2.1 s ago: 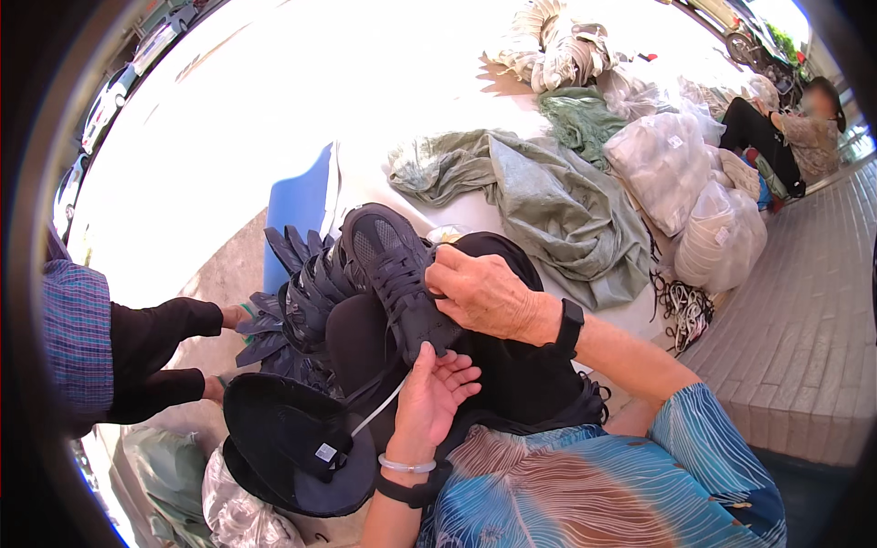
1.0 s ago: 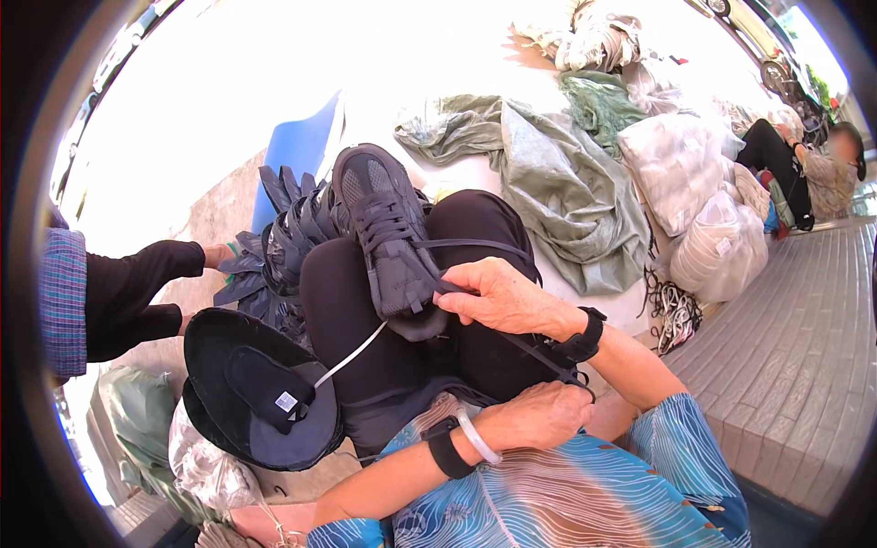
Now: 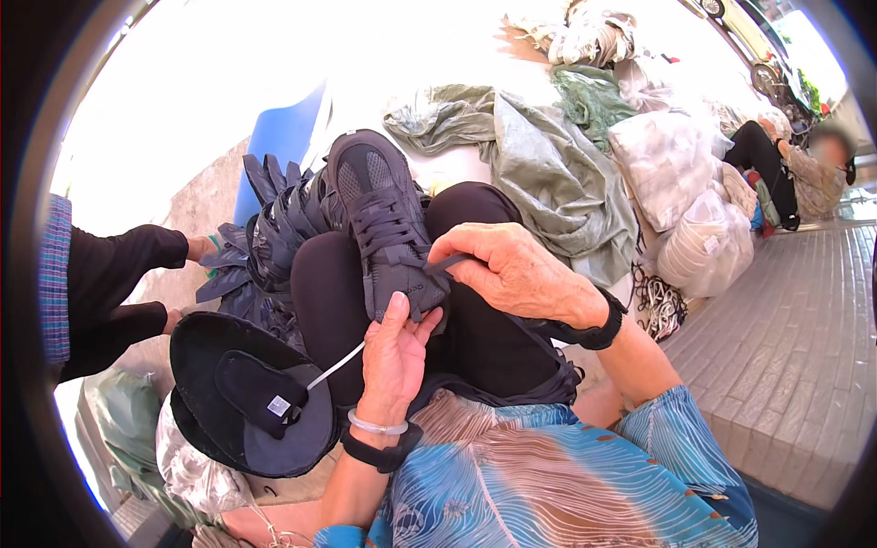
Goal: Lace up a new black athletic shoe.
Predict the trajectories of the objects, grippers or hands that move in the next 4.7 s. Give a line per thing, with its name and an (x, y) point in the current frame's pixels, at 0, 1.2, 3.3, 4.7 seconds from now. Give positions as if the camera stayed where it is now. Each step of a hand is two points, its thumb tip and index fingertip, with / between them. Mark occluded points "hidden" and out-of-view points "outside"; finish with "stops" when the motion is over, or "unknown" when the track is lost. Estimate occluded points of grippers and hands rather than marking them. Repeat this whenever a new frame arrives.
black shoelace: (438, 264) (459, 260) (424, 259) (403, 244)
left hand: (395, 295)/(410, 284) (383, 290)/(404, 279) (387, 258)/(407, 258) (386, 260)/(410, 256)
right hand: (460, 265)/(444, 252) (507, 301)/(499, 283) (434, 249)/(438, 247) (416, 256)/(414, 246)

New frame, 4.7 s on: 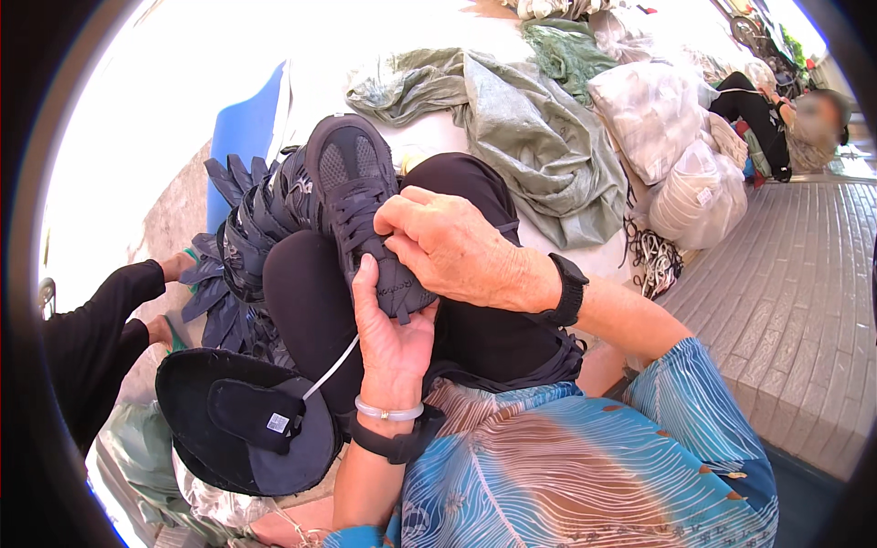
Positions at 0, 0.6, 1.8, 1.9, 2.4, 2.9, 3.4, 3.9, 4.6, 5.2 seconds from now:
black athletic shoe: (363, 212) (354, 203) (367, 237) stops
black shoelace: (377, 236) (352, 224) (317, 273) (333, 276) (359, 258) (310, 343) (406, 248) (401, 245) (399, 243) (382, 239)
left hand: (361, 255)/(388, 244) (384, 276)/(390, 252) (144, 523)/(155, 531) (142, 523)/(151, 527) unknown
right hand: (393, 248)/(389, 236) (384, 264)/(380, 252) (434, 293)/(440, 269) (434, 294)/(440, 270) (478, 206)/(475, 201) (489, 257)/(406, 321) (560, 196)/(547, 197) (518, 281)/(510, 270) (481, 295)/(478, 285) (428, 223)/(430, 219)

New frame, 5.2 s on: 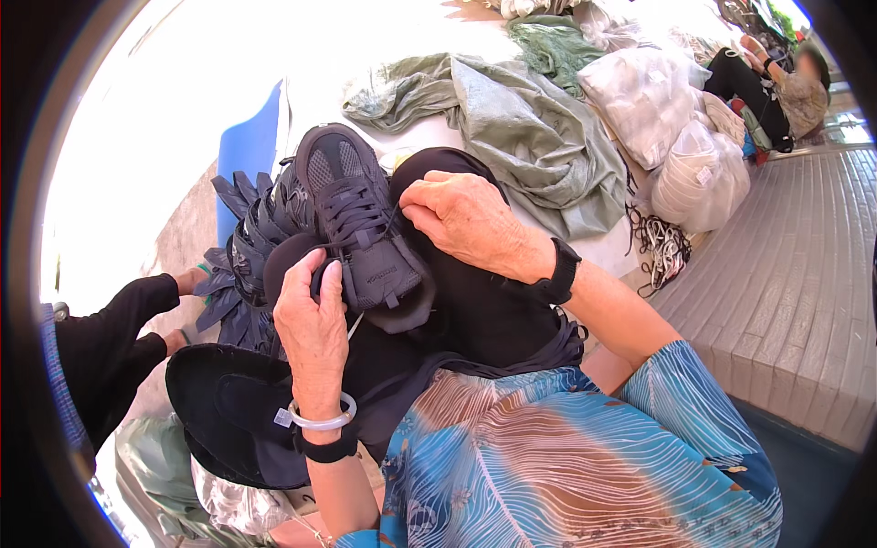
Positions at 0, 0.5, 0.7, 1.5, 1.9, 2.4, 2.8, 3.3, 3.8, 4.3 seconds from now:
black athletic shoe: (360, 226) (356, 228) (355, 225) (352, 222) (347, 216) (349, 215) (343, 217) (352, 223) (334, 226) (353, 221)
black shoelace: (370, 236) (360, 231) (356, 228) (356, 233) (357, 222) (356, 221) (354, 225) (363, 240) (345, 284) (368, 307)
left hand: (335, 266)/(322, 257) (324, 281)/(316, 255) (320, 281)/(323, 253) (395, 280)/(393, 274) (371, 249)/(369, 238) (369, 250)/(365, 236) (372, 251)/(367, 239) (361, 270)/(357, 268) (329, 324)/(329, 327) (412, 370)/(405, 371)
right hand: (412, 217)/(414, 213) (400, 224)/(406, 222) (396, 221)/(408, 225) (399, 219)/(409, 223) (402, 233)/(402, 227) (394, 239)/(393, 236) (392, 246)/(392, 228) (407, 277)/(410, 250) (391, 248)/(383, 230) (415, 251)/(397, 228)

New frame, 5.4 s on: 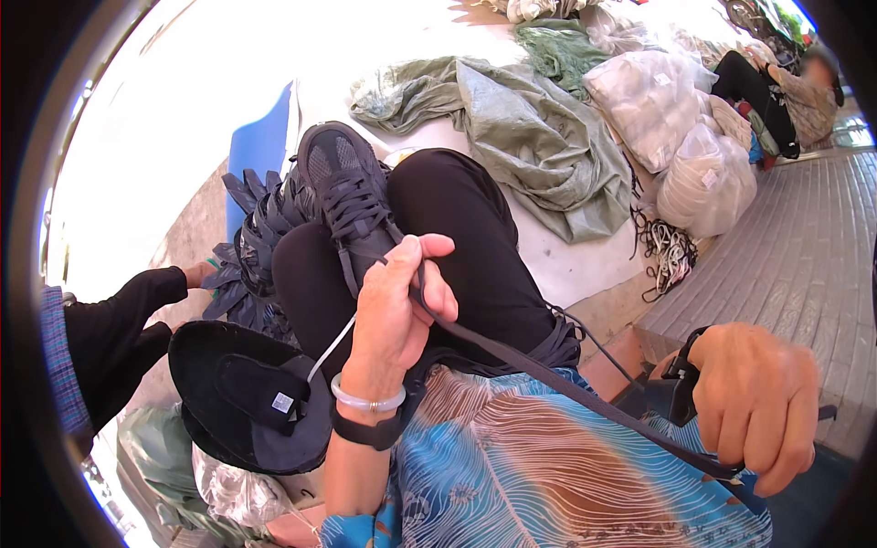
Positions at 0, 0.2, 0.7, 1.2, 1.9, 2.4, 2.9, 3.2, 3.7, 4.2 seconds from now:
black shoelace: (441, 321) (440, 358) (421, 272) (405, 275) (388, 242) (401, 276) (390, 290) (398, 284) (388, 279) (384, 274)
left hand: (400, 234)/(448, 249) (433, 324)/(461, 358) (427, 335)/(446, 345) (370, 277)/(392, 267) (343, 269)/(370, 243) (343, 287)/(392, 304) (333, 253)/(333, 256) (336, 283)/(340, 304) (327, 244)/(320, 239) (325, 246)/(324, 252)
right hand: (784, 471)/(753, 483) (608, 325)/(582, 349) (411, 291)/(416, 317) (420, 309)/(429, 308) (426, 268)/(429, 250) (415, 296)/(422, 313) (401, 332)/(411, 332) (408, 325)/(411, 329) (393, 312)/(404, 328) (391, 308)/(398, 324)

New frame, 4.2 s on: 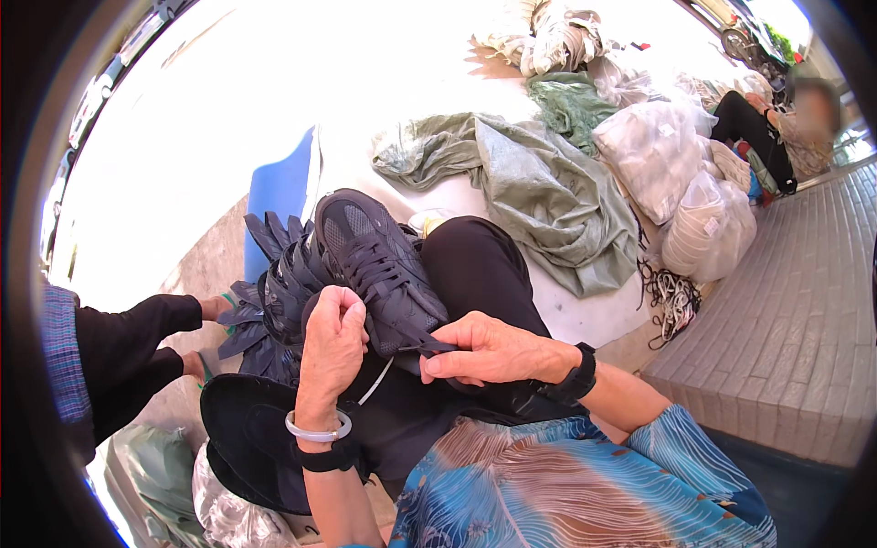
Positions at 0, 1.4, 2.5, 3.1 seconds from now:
black athletic shoe: (377, 271) (382, 300) (382, 280) (382, 280)
black shoelace: (418, 336) hidden (391, 299) (402, 299)
left hand: (358, 305)/(357, 310) (402, 359)/(413, 368) (174, 505)/(200, 516) (235, 425)/(244, 401)
right hand: (428, 369)/(433, 383) (413, 461)/(411, 443) (499, 245)/(494, 260) (492, 260)/(483, 253)

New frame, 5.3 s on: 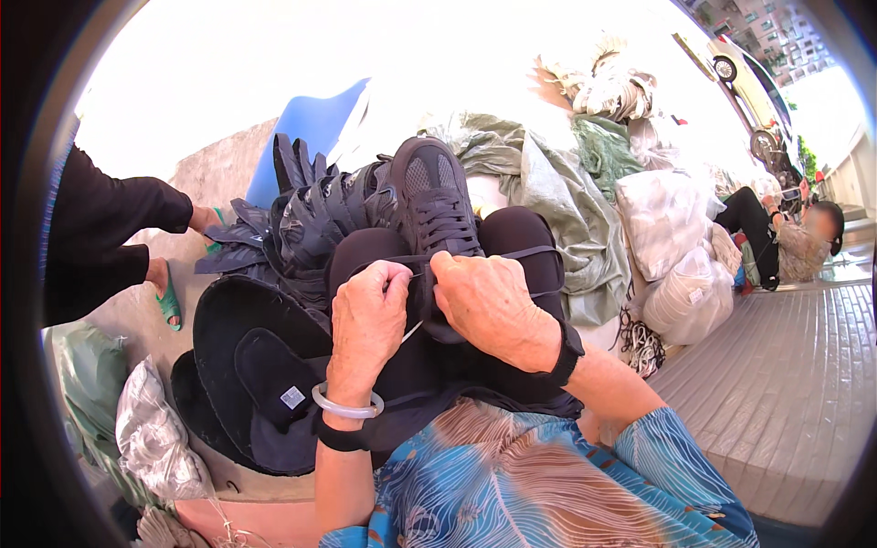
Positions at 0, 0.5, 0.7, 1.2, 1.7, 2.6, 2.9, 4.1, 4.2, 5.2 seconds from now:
black shoelace: (418, 259) (425, 255) (429, 254) (421, 260) (439, 263) (471, 263) (469, 246) (453, 244) stops
left hand: (399, 273)/(398, 273) (403, 264)/(401, 266) (411, 263)/(407, 264) (407, 273)/(405, 265) (426, 289)/(423, 262) (463, 293)/(461, 288) (454, 272)/(444, 261) (454, 266)/(438, 256) (455, 265)/(439, 255) (460, 264)/(454, 263)
right hand: (445, 287)/(453, 283) (440, 280)/(451, 274) (441, 281)/(452, 273) (434, 280)/(442, 274) (471, 277)/(477, 279) (512, 282)/(507, 275) (500, 273)/(497, 267) (483, 261)/(489, 258) (483, 260)/(489, 257) (472, 277)/(476, 260)

